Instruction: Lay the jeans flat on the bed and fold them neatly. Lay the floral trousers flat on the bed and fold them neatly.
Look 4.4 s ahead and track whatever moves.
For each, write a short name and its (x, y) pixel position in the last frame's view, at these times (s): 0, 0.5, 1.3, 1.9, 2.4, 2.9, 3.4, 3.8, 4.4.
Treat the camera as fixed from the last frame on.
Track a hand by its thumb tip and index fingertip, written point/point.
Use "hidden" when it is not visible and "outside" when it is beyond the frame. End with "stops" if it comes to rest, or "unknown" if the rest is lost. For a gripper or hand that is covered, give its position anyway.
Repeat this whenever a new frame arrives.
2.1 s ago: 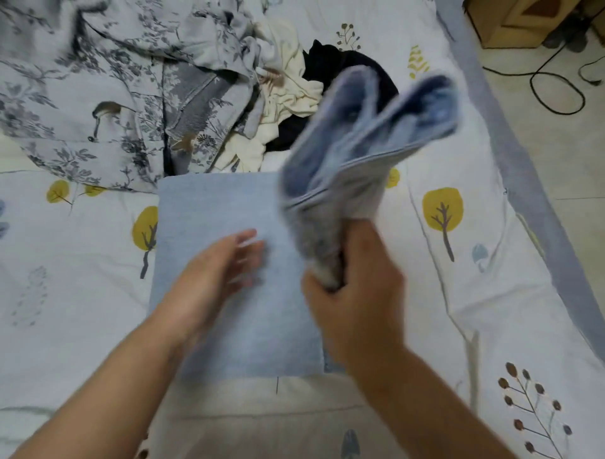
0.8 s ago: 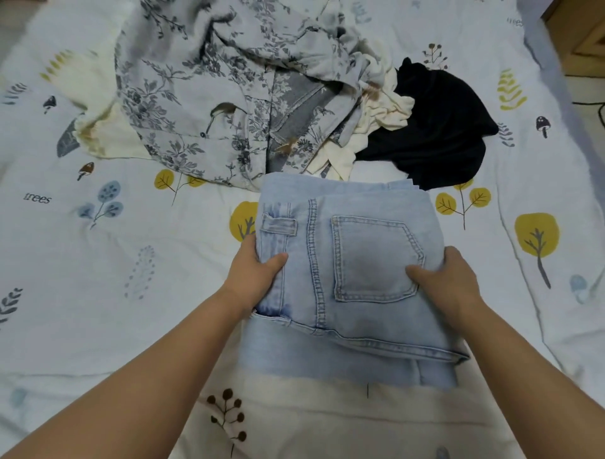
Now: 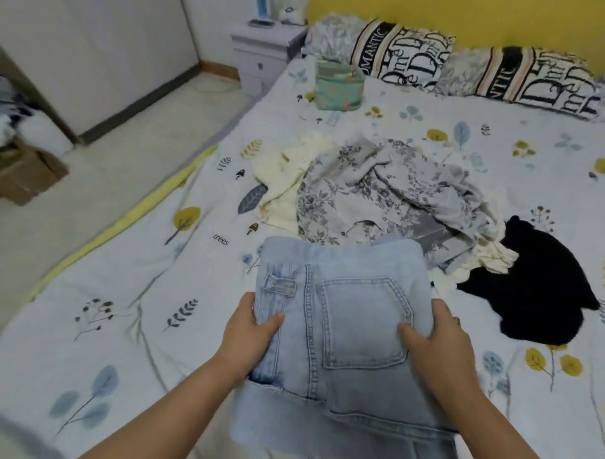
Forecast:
light blue jeans: (345, 345) (271, 314) (192, 316) (194, 321) (140, 297) stops
grey floral trousers: (388, 199) (388, 199) (388, 199) (388, 199) (388, 199) (388, 199) (388, 199) (385, 203) (410, 143)
left hand: (282, 312)/(272, 305) (151, 300)/(138, 298) (67, 318)/(46, 326) (104, 304)/(84, 286) (171, 262)/(157, 276) (292, 252)/(292, 246) (353, 248)/(358, 220) (362, 262)/(358, 247) (360, 101)/(377, 88)
right hand: (402, 320)/(411, 313) (253, 250)/(259, 236) (148, 246)/(158, 235) (142, 300)/(157, 285) (214, 269)/(219, 270) (367, 272)/(369, 268) (380, 252)/(398, 220) (363, 250)/(357, 240) (383, 187)/(409, 135)

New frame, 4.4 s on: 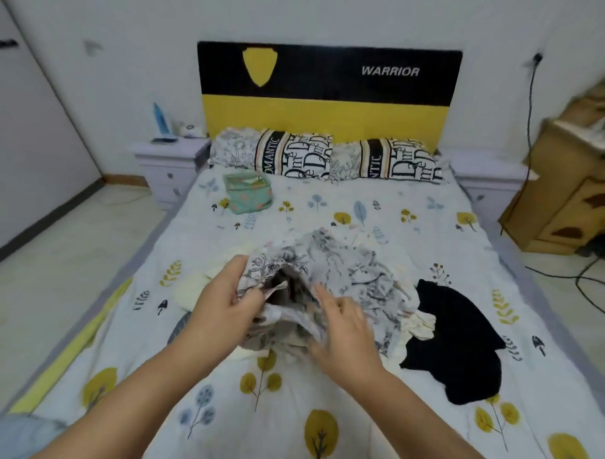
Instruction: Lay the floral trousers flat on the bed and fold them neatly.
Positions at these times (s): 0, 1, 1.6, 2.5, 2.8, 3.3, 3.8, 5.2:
grey floral trousers: (317, 289) outside hidden hidden hidden hidden hidden hidden
right hand: (306, 332)/(315, 278) (496, 197)/(481, 162) unknown

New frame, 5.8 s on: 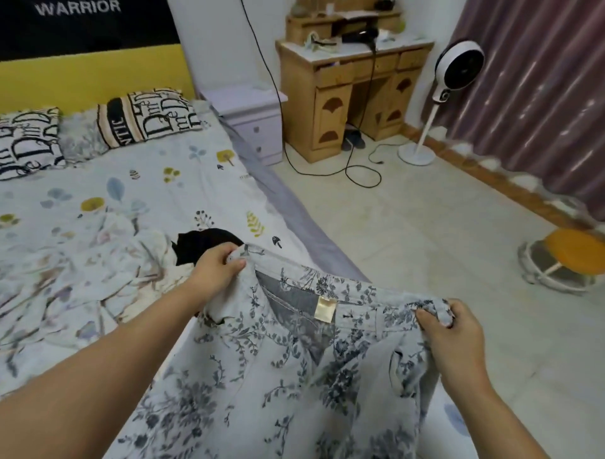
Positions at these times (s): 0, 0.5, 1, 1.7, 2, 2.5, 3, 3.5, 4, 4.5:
grey floral trousers: (302, 379) (308, 385) (311, 385) (302, 386) (320, 387) (315, 391) (270, 402) (270, 402) (270, 402) (223, 416)
left hand: (243, 261)/(245, 263) (282, 286)/(279, 288) (317, 299)/(323, 290) (324, 308)/(325, 298) (344, 290)/(338, 292) (315, 283)/(310, 271) (297, 278)/(289, 262) (287, 326)/(284, 322) (126, 431)/(127, 406) outside
right hand: (415, 307)/(423, 309) (392, 334)/(395, 331) (386, 326)/(386, 304) (368, 322)/(366, 308) (374, 314)/(369, 314) (341, 306)/(347, 307) (340, 298)/(355, 284) (326, 325)/(339, 301) (227, 440)/(223, 421) outside/(83, 410)

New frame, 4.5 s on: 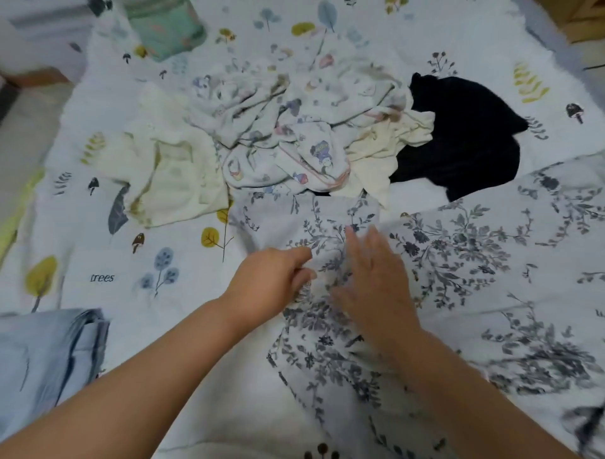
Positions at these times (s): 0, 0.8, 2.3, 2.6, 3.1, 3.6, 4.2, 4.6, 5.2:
grey floral trousers: (444, 303) (370, 252) (420, 294) (420, 294) (429, 289) (385, 331) (398, 316) (384, 289) (391, 319)
left hand: (315, 266)/(295, 269) (165, 176)/(144, 170) (295, 407)/(318, 384) (300, 446)/(314, 415) (316, 442)/(297, 441) (224, 355)/(210, 362) (209, 389)/(190, 385) unknown
right hand: (329, 280)/(348, 222) (381, 149)/(388, 155) (315, 415)/(343, 346) outside/(379, 422) outside (382, 350)/(372, 325) (439, 360)/(443, 310) (532, 319)/(528, 333) outside

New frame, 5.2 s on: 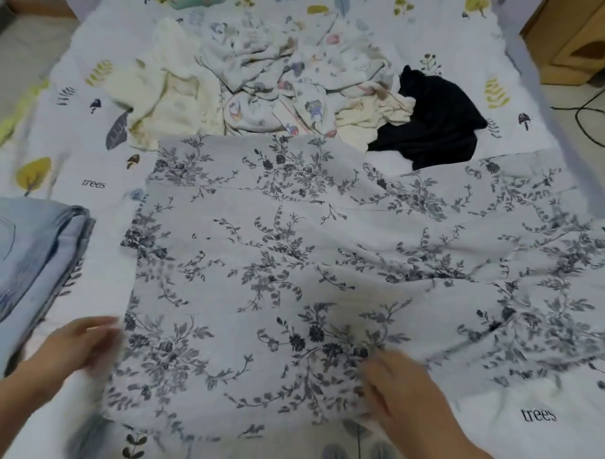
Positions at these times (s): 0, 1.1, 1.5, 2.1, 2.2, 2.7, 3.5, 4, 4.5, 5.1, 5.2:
grey floral trousers: (350, 274) (328, 268) (328, 268) (328, 268) (330, 269) (349, 264) (352, 261) (355, 264) (365, 258) (345, 247) (345, 247)
left hand: (110, 327)/(119, 323) (268, 296)/(268, 275) (384, 312)/(386, 322) (493, 359)/(486, 322) (481, 350)/(481, 329) (530, 334)/(529, 327) (389, 148)/(388, 160) (358, 170)/(356, 170) (402, 167)/(402, 152) (396, 197)/(389, 205) (378, 207)/(375, 210)
right hand: (360, 378)/(355, 376) (374, 331)/(375, 295) (516, 356)/(502, 325) outside/(597, 336) outside/(602, 338) outside (600, 202)/(602, 197) (565, 197)/(574, 189) (566, 165)/(598, 144) (505, 208)/(495, 199) (491, 219)/(475, 212)

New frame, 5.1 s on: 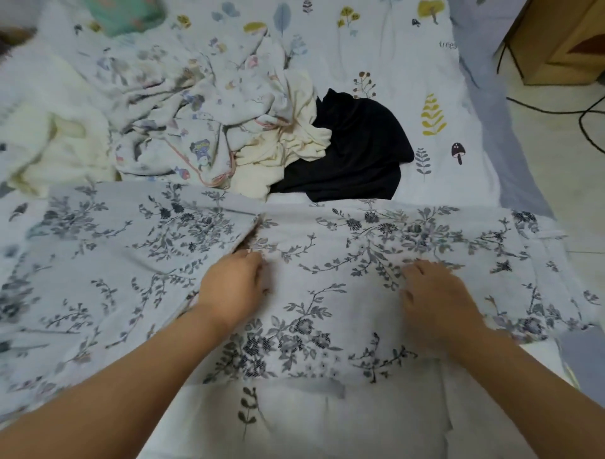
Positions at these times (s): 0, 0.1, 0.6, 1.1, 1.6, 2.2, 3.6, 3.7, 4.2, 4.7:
grey floral trousers: (288, 289) (288, 289) (288, 289) (274, 298) (248, 286) (259, 292) (279, 298) (274, 301) (257, 301) (336, 283)
left hand: (261, 264)/(259, 271) (237, 278)/(237, 279) (149, 306)/(162, 294) (68, 296)/(73, 292) (16, 174)/(1, 168) (44, 211)/(26, 226) outside outside outside (172, 276)/(183, 239)
right hand: (400, 276)/(397, 258) (375, 293)/(366, 279) (243, 355)/(237, 312) (162, 269)/(129, 261) (165, 162)/(180, 166) (192, 178)/(201, 167) (24, 352)/(71, 341) (79, 305)/(129, 264) (155, 315)/(201, 281) (236, 318)/(252, 295)

